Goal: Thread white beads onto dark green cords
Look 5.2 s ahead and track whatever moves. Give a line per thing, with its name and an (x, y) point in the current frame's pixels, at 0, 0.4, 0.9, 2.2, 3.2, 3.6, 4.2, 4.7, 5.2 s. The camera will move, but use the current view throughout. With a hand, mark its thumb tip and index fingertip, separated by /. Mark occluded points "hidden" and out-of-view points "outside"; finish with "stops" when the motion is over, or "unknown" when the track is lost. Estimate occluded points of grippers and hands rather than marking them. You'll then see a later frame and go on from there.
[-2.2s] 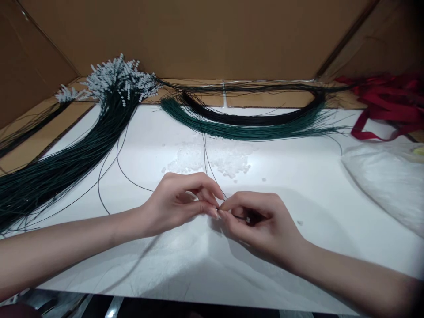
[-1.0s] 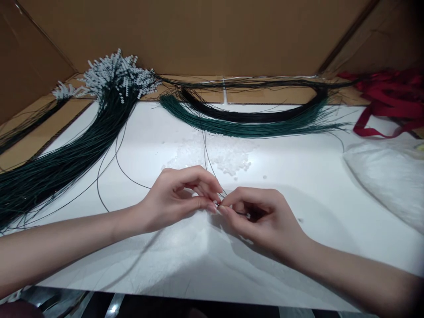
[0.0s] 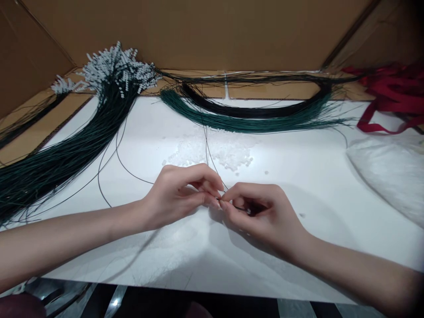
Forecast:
pair of dark green cords: (218, 175) (218, 174) (218, 175) (218, 174) (221, 189) (221, 189) (220, 190) (220, 188) (219, 185)
left hand: (214, 197)/(220, 194) (212, 198)/(219, 196) (210, 198)/(220, 197) (212, 199)/(222, 196) (213, 200)/(225, 187) (215, 204)/(226, 189) (210, 208)/(224, 187) (212, 207)/(220, 184) (209, 195)/(217, 178)
right hand: (222, 206)/(228, 217) (224, 205)/(229, 216) (224, 206)/(228, 217) (226, 207)/(230, 216) (227, 204)/(232, 214) (225, 207)/(229, 215) (228, 214)/(227, 216) (231, 215)/(237, 219) (225, 208)/(234, 217)

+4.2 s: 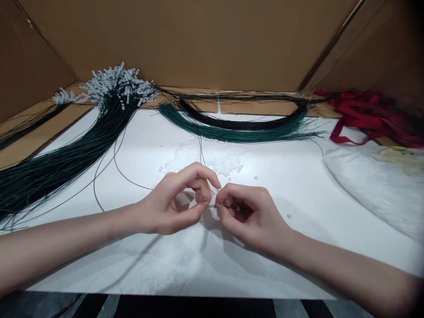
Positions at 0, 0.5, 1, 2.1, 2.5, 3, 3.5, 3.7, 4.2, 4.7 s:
pair of dark green cords: (213, 192) (213, 189) (212, 187) (209, 177) (209, 178) (209, 178) (210, 179) (210, 175) stops
small white bead: hidden hidden hidden hidden (197, 168) (196, 159) (202, 178) (209, 194) (208, 200) (208, 202)
left hand: (205, 209)/(217, 188) (206, 206)/(213, 185) (203, 195)/(210, 180) (196, 168)/(200, 167) (197, 166)/(197, 170) (193, 157)/(193, 158) (199, 179)/(203, 175) (206, 195)/(211, 185) (210, 204)/(213, 193) (210, 206)/(216, 192)
right hand: (221, 214)/(220, 216) (223, 215)/(230, 218) (218, 208)/(227, 216) (218, 208)/(222, 217) (218, 208)/(222, 217) (220, 202)/(216, 208) (220, 203)/(219, 210) (220, 201)/(221, 210) (219, 203)/(221, 212) (218, 208)/(224, 217)

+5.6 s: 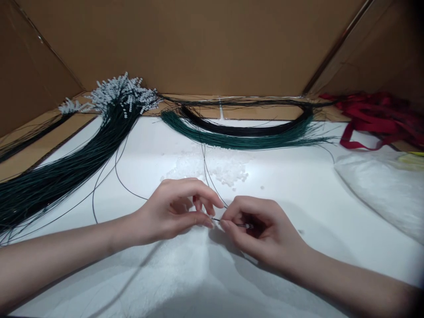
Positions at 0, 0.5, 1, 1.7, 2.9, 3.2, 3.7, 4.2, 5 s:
small white bead: (212, 219) (212, 220) (212, 220) (214, 220) (218, 221) (217, 220) (217, 219) (229, 222) hidden
left hand: (214, 222)/(219, 209) (215, 221)/(220, 213) (215, 223)/(220, 216) (217, 223)/(223, 218) (215, 226)/(227, 208) (211, 225)/(224, 209) (209, 223)/(226, 209) (205, 227)/(224, 220) (201, 216)/(216, 200)

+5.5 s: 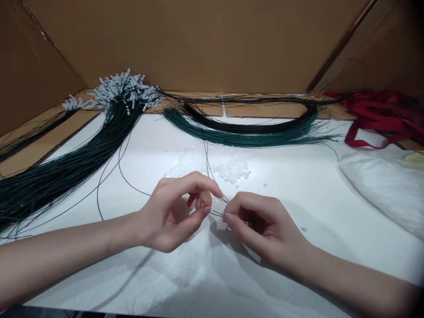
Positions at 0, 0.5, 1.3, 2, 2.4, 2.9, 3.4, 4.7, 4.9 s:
pair of dark green cords: (217, 186) (216, 187) (217, 189) (218, 189) (219, 193) (221, 192) (222, 194) stops
small white bead: hidden hidden hidden (210, 188) (212, 194) (216, 205) (211, 207) stops
left hand: (205, 213)/(222, 198) (200, 182)/(207, 178) (200, 184)/(211, 178) (206, 189)/(214, 187) (208, 194)/(219, 190) (212, 205)/(220, 186) (211, 209)/(218, 191) (214, 215)/(224, 189) (215, 216)/(224, 187)

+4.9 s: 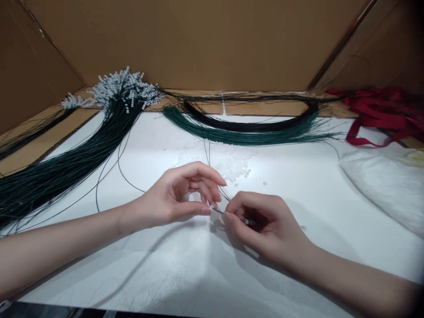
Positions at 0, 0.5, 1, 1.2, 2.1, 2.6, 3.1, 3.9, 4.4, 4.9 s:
pair of dark green cords: (222, 193) (222, 192) (222, 191) (222, 192) (223, 195) (224, 197) (211, 174) (213, 176) (219, 188) (219, 188)
small white bead: (211, 207) (212, 206) (213, 207) (212, 207) (215, 208) (217, 209) (218, 213) (236, 217) hidden hidden
left hand: (214, 213)/(224, 185) (215, 210)/(223, 187) (215, 212)/(222, 185) (216, 212)/(223, 186) (216, 213)/(226, 196) (216, 213)/(227, 199) (215, 213)/(227, 201) (212, 211)/(224, 199) (201, 186)/(214, 179) (200, 183)/(215, 176)
right hand: (229, 221)/(235, 231) (228, 218)/(232, 228) (228, 218)/(232, 228) (228, 217)/(232, 227) (228, 216)/(231, 228) (226, 216)/(230, 228) (223, 218)/(230, 227) (238, 225)/(230, 226) (228, 218)/(230, 229) (228, 218)/(230, 228)

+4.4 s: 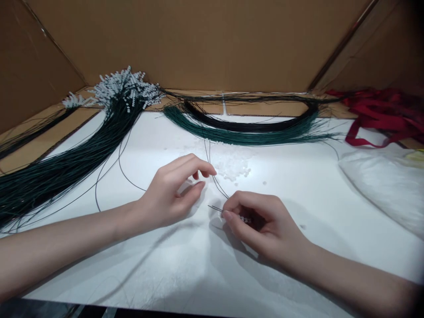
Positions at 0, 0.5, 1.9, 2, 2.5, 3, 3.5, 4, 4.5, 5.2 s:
small white bead: hidden hidden (213, 196) (213, 197) (211, 201) (211, 202) (211, 201) (210, 202) stops
left hand: (201, 184)/(214, 178) (200, 182)/(215, 175) (210, 200)/(220, 196) (211, 202)/(220, 196) (210, 205)/(218, 193) (213, 206)/(220, 189) (214, 208)/(220, 187) (215, 205)/(220, 187) (216, 207)/(221, 188) (213, 208)/(221, 190)

